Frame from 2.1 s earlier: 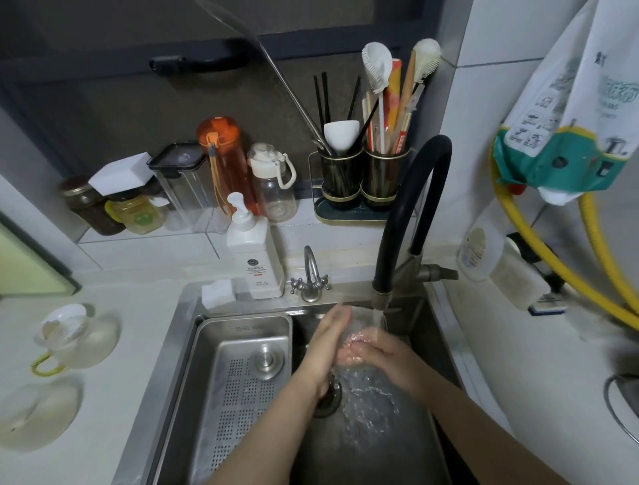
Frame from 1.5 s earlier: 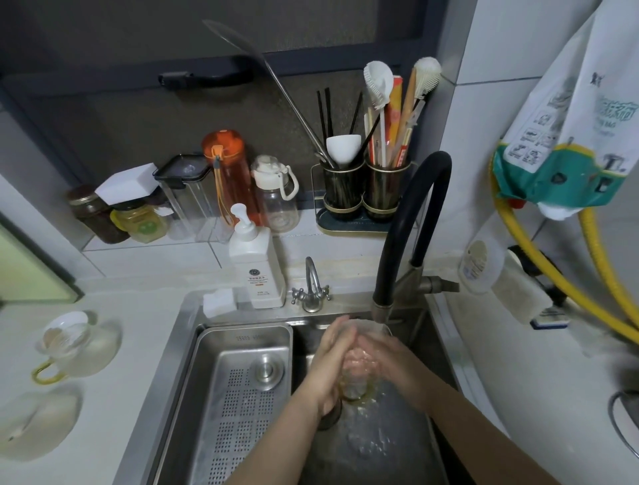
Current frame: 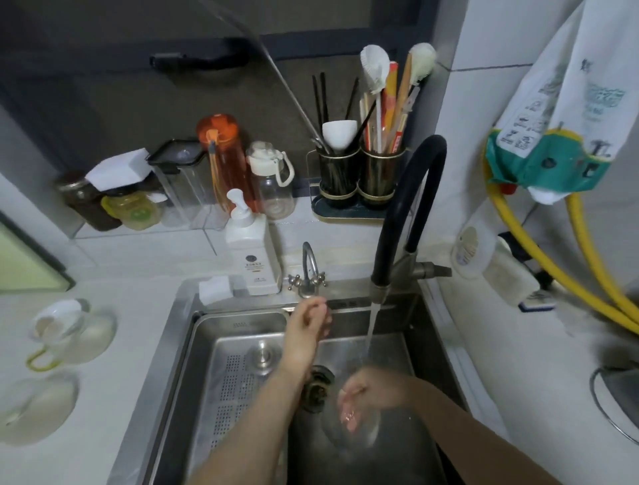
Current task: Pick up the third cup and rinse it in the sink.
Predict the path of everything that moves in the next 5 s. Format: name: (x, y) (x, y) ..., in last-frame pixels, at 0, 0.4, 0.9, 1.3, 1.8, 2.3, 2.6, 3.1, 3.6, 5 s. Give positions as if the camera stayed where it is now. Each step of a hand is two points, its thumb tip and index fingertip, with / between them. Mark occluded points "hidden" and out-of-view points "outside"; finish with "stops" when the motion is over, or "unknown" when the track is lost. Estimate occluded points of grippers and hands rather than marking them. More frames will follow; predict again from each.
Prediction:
glass cup with yellow handle: (350, 420) (345, 374) (352, 353) (355, 326) (374, 339) (379, 334) (365, 329) (389, 343) (391, 332) (348, 411)
metal faucet lever: (435, 271) (435, 271) (435, 271) (435, 271) (435, 271) (435, 271) (435, 271) (435, 271) (440, 271) (425, 287)
left hand: (320, 310)/(324, 307) (341, 357)/(317, 347) (369, 347)/(326, 313) (376, 327)/(355, 292) (352, 324)/(344, 337) (353, 333)/(347, 341) (344, 336)/(342, 316) (377, 316)/(373, 325) (359, 320)/(360, 332) (323, 379)/(328, 408)
right hand: (349, 409)/(346, 410) (340, 381)/(338, 384) (367, 336)/(357, 344) (370, 316)/(351, 322) (368, 354)/(370, 359) (375, 343)/(379, 311) (351, 334)/(361, 312) (397, 321)/(394, 337) (431, 289)/(447, 269) (353, 389)/(371, 386)

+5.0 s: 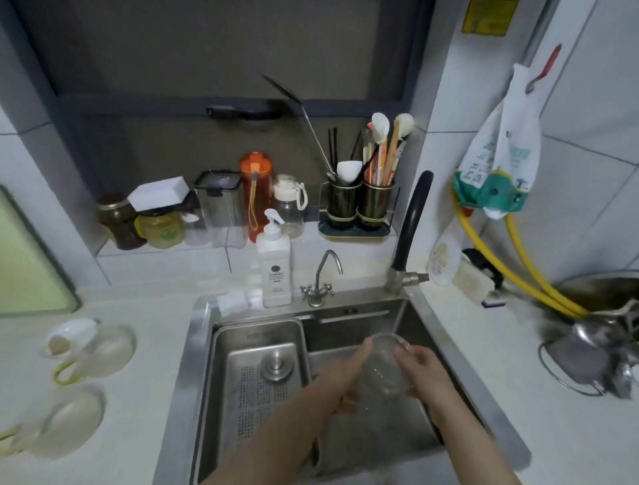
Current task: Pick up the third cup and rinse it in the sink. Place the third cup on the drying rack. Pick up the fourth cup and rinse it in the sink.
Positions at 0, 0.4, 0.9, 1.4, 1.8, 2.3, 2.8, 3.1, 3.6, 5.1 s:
glass cup with yellow handle: (385, 364) (375, 370) (300, 400) outside outside outside outside outside outside outside
glass cup with yellow handle: (62, 422) (62, 422) (62, 422) (62, 422) (62, 422) (62, 422) (62, 422) (62, 422) (62, 422) (177, 426)
left hand: (369, 336)/(367, 369) (370, 365)/(365, 357) (297, 401)/(283, 389) outside outside outside outside outside outside (119, 437)/(127, 429)
right hand: (388, 345)/(396, 348) (381, 367)/(394, 355) (305, 401)/(321, 367) outside outside outside outside outside outside (146, 480)/(196, 400)

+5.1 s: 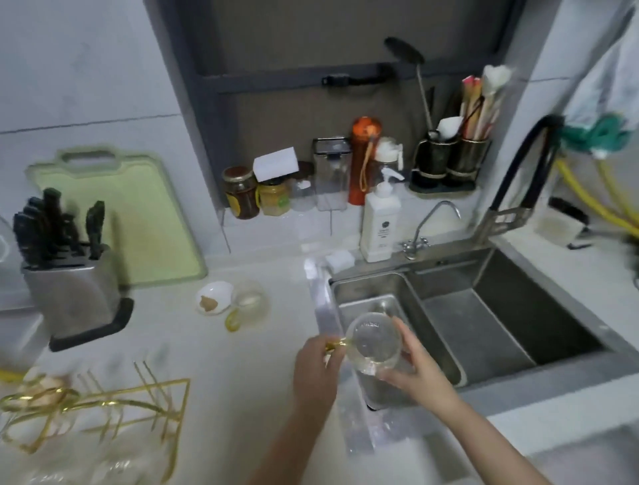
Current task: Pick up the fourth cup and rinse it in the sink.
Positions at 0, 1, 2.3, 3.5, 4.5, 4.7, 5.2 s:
glass cup with yellow handle: (373, 342) (547, 305) (522, 262) (514, 251) (509, 262) (511, 252) (513, 266)
left hand: (344, 347)/(343, 342) (520, 294)/(513, 296) (498, 257)/(498, 262) (499, 255)/(500, 257) (487, 266)/(490, 266) (487, 256)/(490, 256) (489, 259)/(491, 257)
right hand: (373, 376)/(386, 320) (567, 286)/(558, 284) (544, 265)/(526, 248) (521, 226)/(513, 230) (515, 276)/(513, 249) (514, 260)/(513, 233) (510, 268)/(516, 252)

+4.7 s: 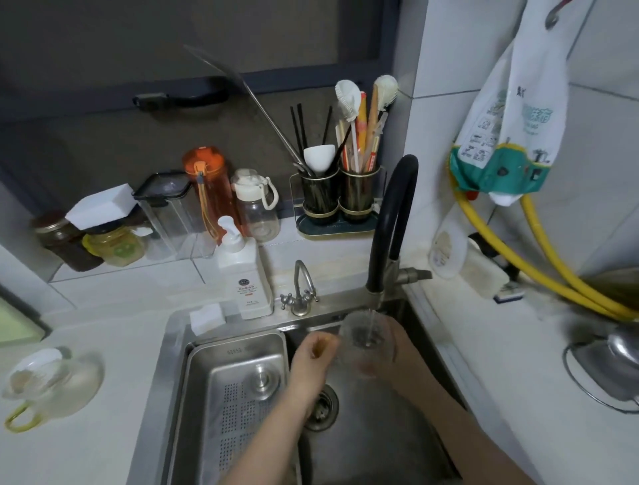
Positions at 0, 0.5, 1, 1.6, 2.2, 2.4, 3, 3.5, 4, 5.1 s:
glass cup with yellow handle: (366, 342) (368, 361) (340, 349) (351, 331) (353, 334) (352, 332) (364, 336) (350, 342) (354, 336) (354, 334)
left hand: (337, 344)/(339, 346) (343, 346)/(345, 344) (347, 325)/(344, 315) (354, 310)/(362, 310) (353, 311)/(350, 300) (357, 309)/(351, 297) (363, 310)/(362, 314) (346, 311)/(350, 309) (366, 343)/(348, 306) (346, 312)/(357, 312)
right hand: (358, 360)/(366, 317) (355, 369)/(367, 345) (354, 357)/(349, 347) (345, 332)/(340, 326) (353, 320)/(340, 322) (352, 325)/(339, 323) (362, 317)/(348, 317) (341, 339)/(334, 343) (358, 317)/(349, 326) (348, 332)/(336, 337)

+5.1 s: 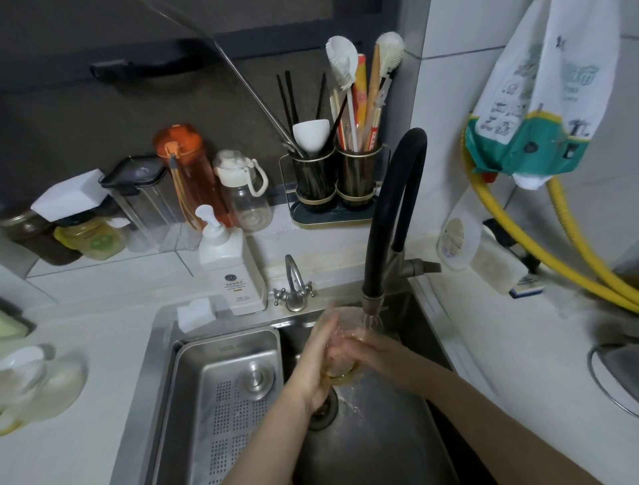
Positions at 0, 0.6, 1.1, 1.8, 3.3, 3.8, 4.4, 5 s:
glass cup with yellow handle: (349, 340) (348, 346) (349, 343) (351, 356) (370, 350) (379, 336) (379, 358) (357, 390)
left hand: (341, 316)/(354, 313) (342, 318)/(345, 313) (342, 317)/(354, 325) (327, 327)/(337, 334) (341, 359)/(344, 352) (349, 348)/(352, 338) (339, 362)/(345, 353) (343, 386)/(338, 354)
right hand: (342, 339)/(329, 343) (343, 342)/(325, 354) (334, 340)/(320, 346) (360, 336)/(356, 349) (351, 373)/(362, 321) (409, 285)/(430, 264) (383, 379)/(377, 334) (352, 385)/(372, 351)

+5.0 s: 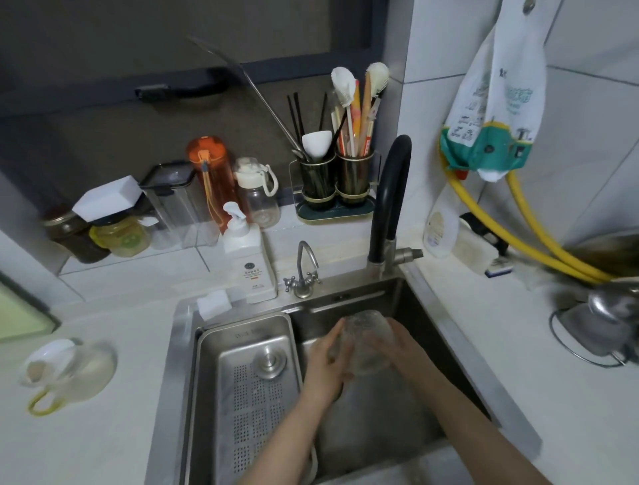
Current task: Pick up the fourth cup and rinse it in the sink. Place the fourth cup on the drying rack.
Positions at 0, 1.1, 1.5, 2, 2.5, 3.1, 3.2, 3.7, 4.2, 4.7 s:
glass cup with yellow handle: (366, 342) (368, 387) (387, 410) (234, 439) outside outside outside outside outside outside
left hand: (356, 337)/(349, 317) (338, 373)/(354, 370) (351, 404)/(366, 390) (203, 480)/(182, 430) outside outside outside outside outside outside
right hand: (362, 335)/(376, 314) (353, 373)/(364, 364) (375, 401)/(390, 395) (243, 456)/(250, 386) outside outside outside outside outside outside

